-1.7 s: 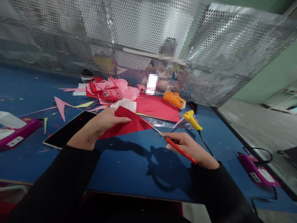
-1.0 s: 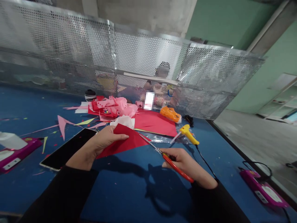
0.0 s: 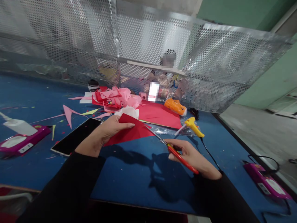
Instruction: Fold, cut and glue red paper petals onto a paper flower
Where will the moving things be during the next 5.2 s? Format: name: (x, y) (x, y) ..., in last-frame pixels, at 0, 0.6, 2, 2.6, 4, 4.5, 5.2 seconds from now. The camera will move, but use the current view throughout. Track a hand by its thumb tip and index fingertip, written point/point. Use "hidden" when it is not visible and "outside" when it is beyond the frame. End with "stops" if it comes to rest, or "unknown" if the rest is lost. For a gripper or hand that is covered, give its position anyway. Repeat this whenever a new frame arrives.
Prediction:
red folded paper triangle: (131, 130) (133, 132) (136, 135) (136, 134) (141, 140) stops
left hand: (137, 125)/(135, 123) (140, 128)/(137, 125) (142, 130)/(140, 128) (141, 129)/(140, 127) (148, 135)/(146, 132) stops

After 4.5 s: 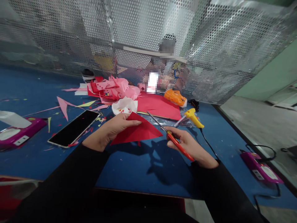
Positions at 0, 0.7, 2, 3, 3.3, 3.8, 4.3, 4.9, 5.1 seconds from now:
red folded paper triangle: (138, 130) (139, 130) (138, 130) (133, 118) (133, 120) (140, 128) (146, 132) (158, 116) (175, 103)
red and yellow scissors: (168, 134) (167, 136) (171, 127) (155, 100) (157, 107) (152, 102) stops
left hand: (144, 123)/(143, 123) (144, 125)/(142, 123) (142, 123)/(141, 123) (135, 113)/(135, 113) (136, 113)/(135, 112) (145, 119)/(144, 120) (145, 117)/(141, 122) (147, 120)/(142, 128) (140, 128)/(138, 126)
right hand: (163, 143)/(160, 131) (162, 147)/(159, 134) (165, 133)/(165, 127) (151, 102)/(154, 100) (155, 106)/(158, 104) (151, 121)/(153, 125) (161, 122)/(164, 127) (177, 112)/(178, 119) (190, 107)/(189, 114)

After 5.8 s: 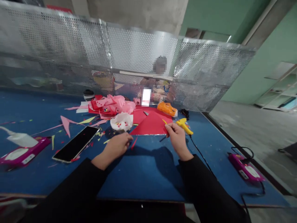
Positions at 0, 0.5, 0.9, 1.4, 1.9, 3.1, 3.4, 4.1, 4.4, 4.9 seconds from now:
red folded paper triangle: (152, 125) (152, 125) (152, 125) (152, 126) (153, 126) (152, 127) (149, 130) (143, 135) (146, 134) (146, 136)
thin red paper strip: (135, 142) (135, 143) (135, 147) (136, 147) (134, 147) hidden hidden (103, 137) stops
left hand: (130, 144)/(133, 143) (132, 147)/(131, 145) (129, 144)/(130, 145) (131, 145)/(132, 145) (130, 142)/(130, 142) (108, 135)/(112, 133) (112, 131)/(115, 129) (137, 134)/(136, 136) (144, 139)/(138, 130) (146, 138)/(144, 139)
right hand: (166, 125)/(167, 131) (166, 125)/(166, 131) (165, 126)/(166, 131) (165, 126)/(166, 131) (166, 126)/(166, 131) (164, 127)/(166, 132) (162, 128)/(164, 133) (157, 131)/(158, 136) stops

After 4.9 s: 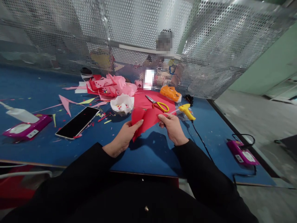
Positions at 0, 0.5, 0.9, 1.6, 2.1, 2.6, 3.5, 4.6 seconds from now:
red folded paper triangle: (146, 119) (142, 118) (154, 128) (149, 117) (147, 141) (146, 138) (145, 139) (147, 137)
left hand: (145, 121)/(144, 122) (141, 122)/(138, 119) (145, 126)/(145, 125) (139, 128)/(144, 123) (139, 153)/(144, 149) (138, 142)/(136, 147) (136, 144)/(132, 147) (142, 154)/(149, 147)
right hand: (157, 114)/(159, 120) (159, 113)/(164, 109) (157, 118)/(158, 120) (159, 137)/(169, 124) (153, 153)/(146, 145) (153, 146)/(155, 150) (151, 144)/(156, 148) (152, 143)/(157, 148)

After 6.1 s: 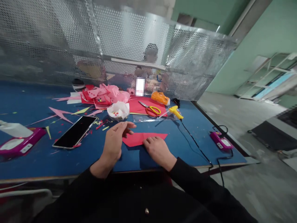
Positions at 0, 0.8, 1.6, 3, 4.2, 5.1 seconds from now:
red folded paper triangle: (142, 139) (131, 106) (136, 109) (135, 109) (116, 106) (140, 111)
red and yellow scissors: (148, 108) (148, 108) (148, 108) (148, 108) (149, 109) (166, 115)
left hand: (128, 121)/(133, 126) (134, 109)/(131, 108) (142, 114)/(137, 114) (141, 113)/(138, 115) (126, 108)/(125, 112) (142, 116)/(140, 117)
right hand: (147, 142)/(146, 143) (143, 112)/(145, 112) (141, 115)/(142, 116) (143, 114)/(145, 116) (149, 96)/(151, 95) (152, 115)/(156, 118)

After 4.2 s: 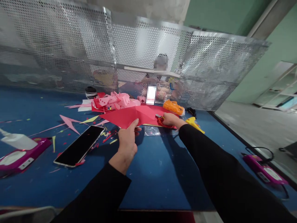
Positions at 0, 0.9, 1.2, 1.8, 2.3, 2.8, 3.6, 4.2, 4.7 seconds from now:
red folded paper triangle: (128, 116) (155, 124) (160, 125) (148, 118) (133, 113) (137, 119) (143, 122) stops
red and yellow scissors: (161, 118) (189, 130) (193, 129) (190, 130) (167, 145) stops
left hand: (139, 119)/(137, 123) (158, 129)/(154, 130) (165, 133)/(159, 132) (155, 124)/(148, 124) (141, 117)/(138, 119) (146, 122)/(146, 127) (152, 126)/(151, 129) stops
right hand: (163, 105)/(164, 103) (170, 130)/(174, 133) (174, 130)/(178, 135) (172, 135)/(176, 125) (163, 150)/(158, 145) (163, 148)/(156, 148) (163, 147)/(158, 148) (162, 148)/(158, 149) (160, 149)/(157, 149)

